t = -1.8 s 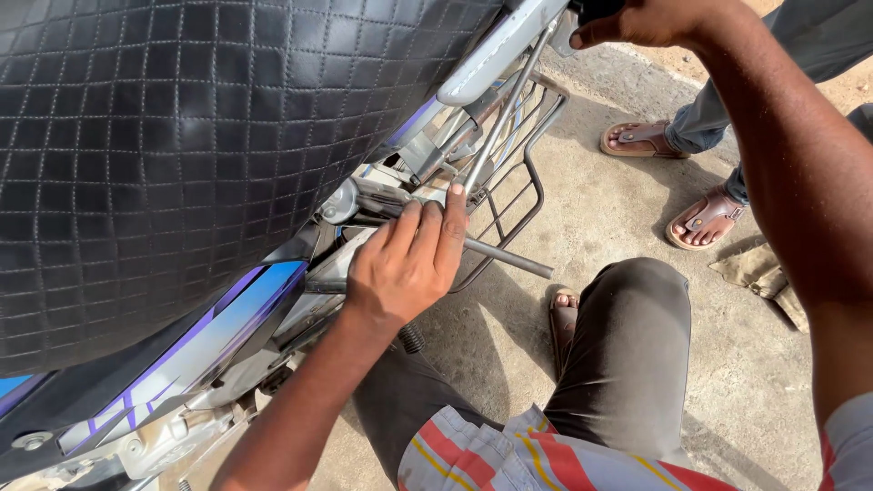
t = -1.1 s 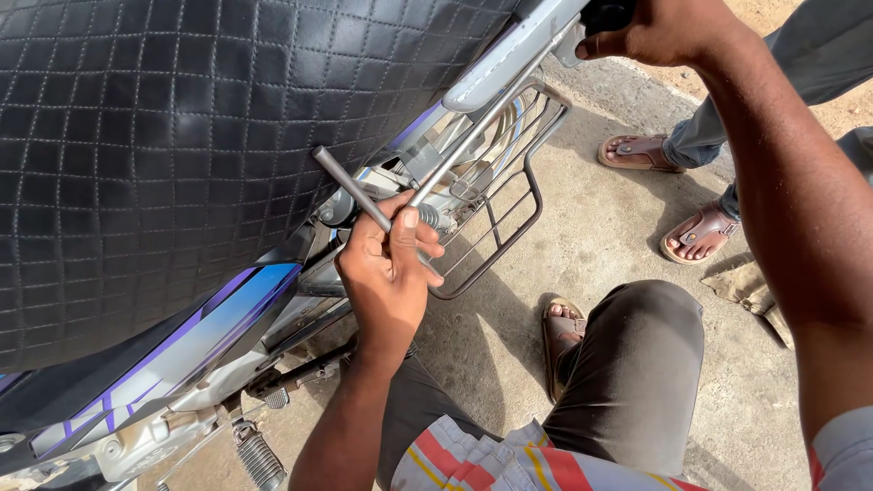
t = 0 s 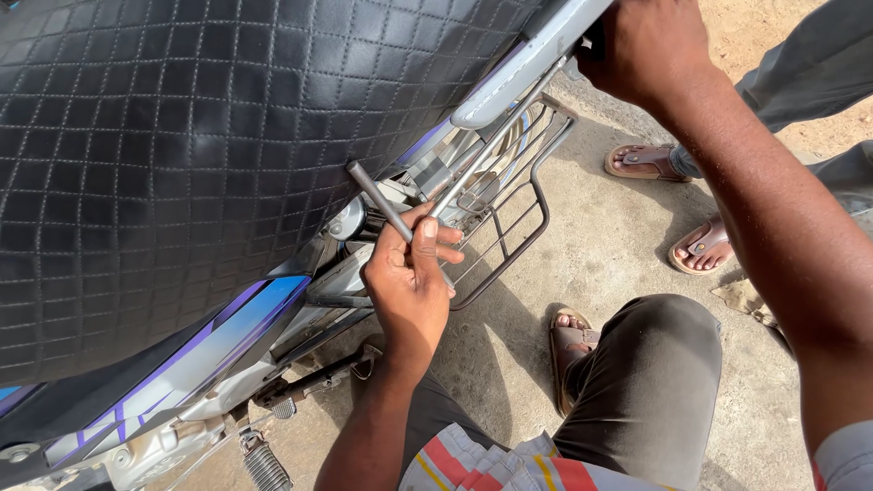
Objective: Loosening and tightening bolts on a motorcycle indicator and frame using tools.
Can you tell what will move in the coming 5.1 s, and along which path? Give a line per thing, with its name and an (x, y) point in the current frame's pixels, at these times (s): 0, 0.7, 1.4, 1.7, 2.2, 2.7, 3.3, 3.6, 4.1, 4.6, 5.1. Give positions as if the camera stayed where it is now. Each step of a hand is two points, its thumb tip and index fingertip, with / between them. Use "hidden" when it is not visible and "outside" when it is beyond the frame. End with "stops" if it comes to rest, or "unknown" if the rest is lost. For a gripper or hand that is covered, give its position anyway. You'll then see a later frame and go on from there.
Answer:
metal T-handle socket wrench: (468, 172) (464, 166) (465, 166) (476, 167) (453, 162) (452, 159) (455, 171) (455, 169) (465, 166) (474, 160) (520, 179)
left hand: (430, 223)/(437, 205) (428, 215)/(439, 201) (425, 221)/(436, 202) (434, 225)/(446, 200) (413, 205)/(412, 178) (409, 196)/(415, 181) (436, 212)/(404, 196) (436, 203)/(399, 189) (439, 186)/(414, 181) (446, 193)/(411, 200) (516, 228)/(495, 239)
right hand: (590, 47)/(612, 24) (592, 47)/(597, 30) (581, 48)/(579, 24) (584, 48)/(580, 28) (587, 50)/(585, 26) (591, 43)/(591, 22) (595, 46)/(594, 29) (602, 53)/(599, 44) (587, 57)/(589, 44) (585, 61)/(593, 46) (584, 58)/(588, 35)

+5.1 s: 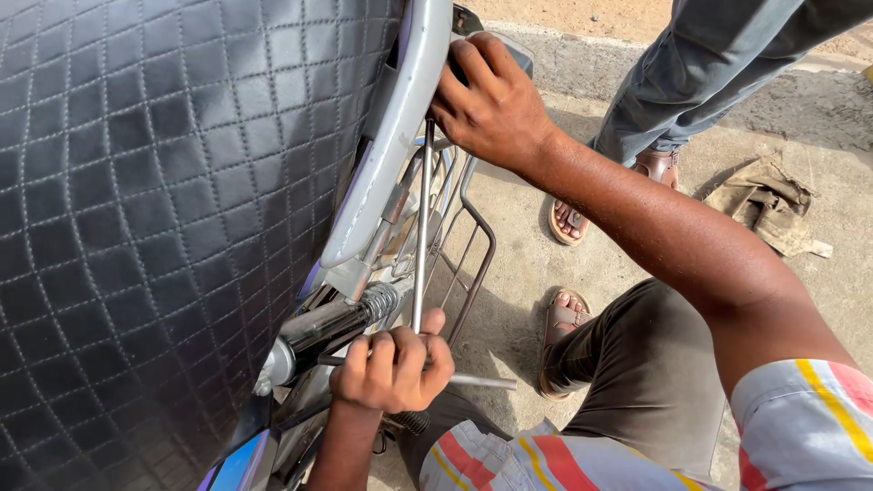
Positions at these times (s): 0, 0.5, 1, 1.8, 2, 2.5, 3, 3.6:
metal T-handle socket wrench: (421, 259) (400, 261) (364, 270) (399, 269) (402, 264) (388, 264) (354, 272) (396, 282)
left hand: (437, 310)/(417, 339) (394, 335)/(382, 332) (317, 322)/(340, 317) (396, 330)/(378, 343) (397, 321)/(377, 337) (343, 321)/(366, 324) (315, 324)/(334, 351) (411, 323)/(387, 334)
right hand: (440, 100)/(433, 76) (434, 103)/(429, 84) (446, 101)/(448, 92) (438, 109)/(442, 78) (432, 108)/(438, 75) (421, 113)/(427, 83) (418, 122)/(429, 93) (449, 113)/(439, 96)

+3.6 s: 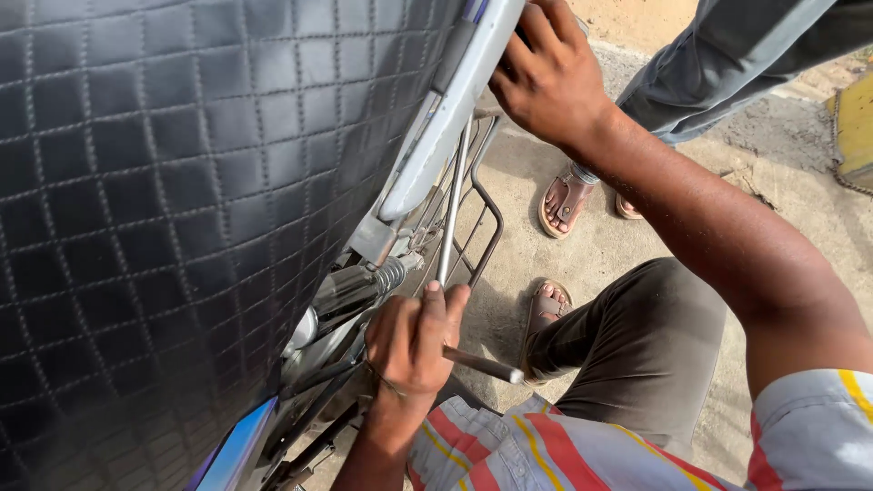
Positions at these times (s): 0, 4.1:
metal T-handle socket wrench: (449, 239) (368, 218)
left hand: (462, 283)/(435, 292) (356, 316)/(358, 327)
right hand: (503, 71)/(497, 51) (476, 91)/(485, 77)

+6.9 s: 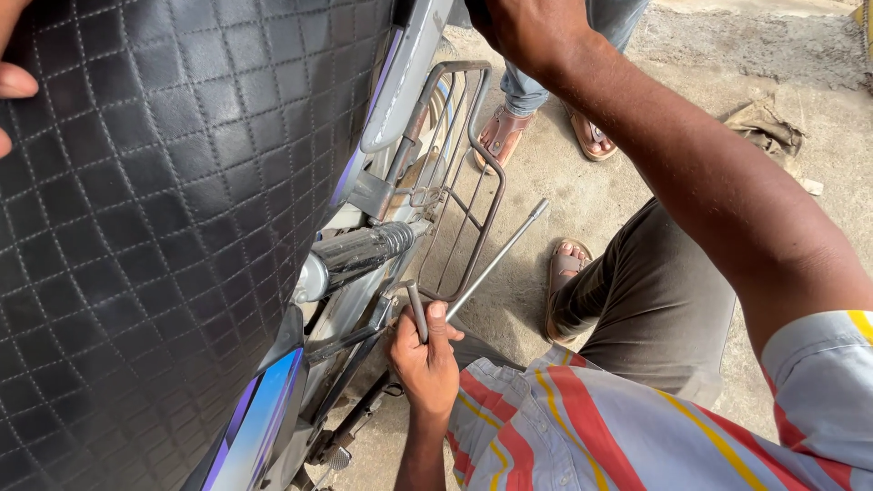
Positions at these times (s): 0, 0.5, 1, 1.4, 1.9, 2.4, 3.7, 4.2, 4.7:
metal T-handle socket wrench: (484, 273) (461, 274) (408, 209) (424, 189) (431, 183) (405, 196) (374, 212) (384, 220) (393, 226)
left hand: (437, 307)/(446, 315) (406, 330)/(419, 327) (363, 279)/(390, 274) (382, 252)/(407, 252) (387, 246)/(412, 243) (393, 257)/(391, 238) (370, 248)/(358, 247) unknown

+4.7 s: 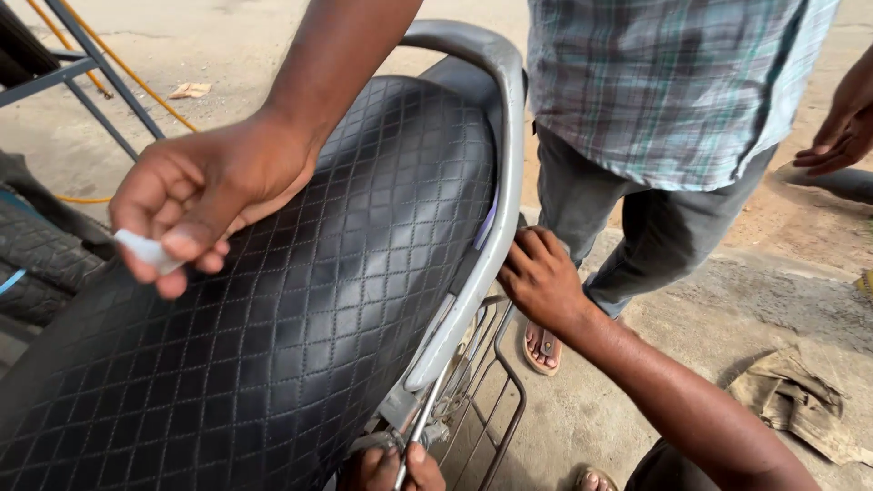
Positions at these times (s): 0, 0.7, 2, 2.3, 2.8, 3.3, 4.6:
metal T-handle socket wrench: (423, 420) (409, 435) (419, 410) (405, 410) (450, 389) (424, 401) (425, 394)
left hand: (408, 451)/(390, 448) (401, 452)/(382, 468) (398, 442)/(411, 459) (379, 425)/(391, 452) (442, 444)/(412, 464) (406, 444)/(402, 460) (403, 427)/(406, 447)
right hand: (498, 273)/(500, 257) (498, 258)/(484, 239) (499, 254)/(494, 241) stops

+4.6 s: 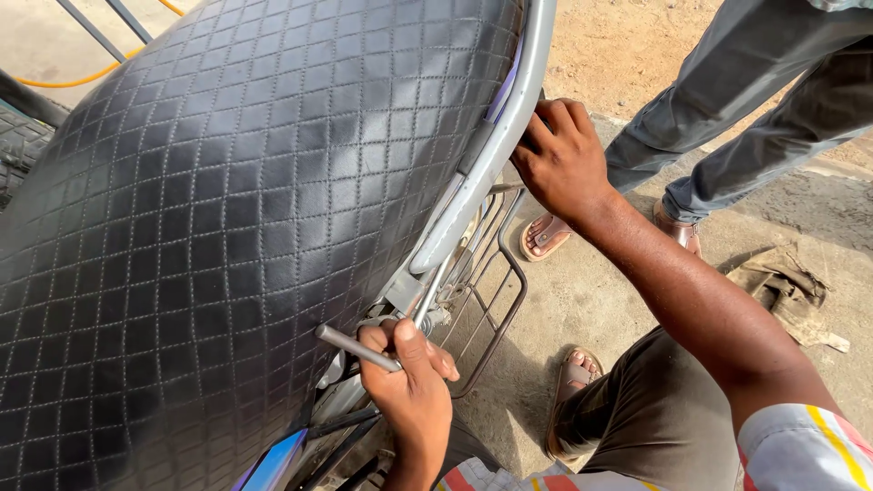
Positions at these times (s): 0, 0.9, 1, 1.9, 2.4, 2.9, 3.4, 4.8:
metal T-handle socket wrench: (430, 293) (460, 291) (454, 286) (461, 283) (428, 296) (468, 294) (433, 304) (454, 299)
left hand: (406, 324)/(410, 342) (461, 329)/(431, 368) (444, 328)/(424, 363) (450, 314)/(429, 350) (399, 312)/(417, 338) (438, 324)/(428, 360) (416, 321)/(430, 348) (415, 325)/(415, 365)

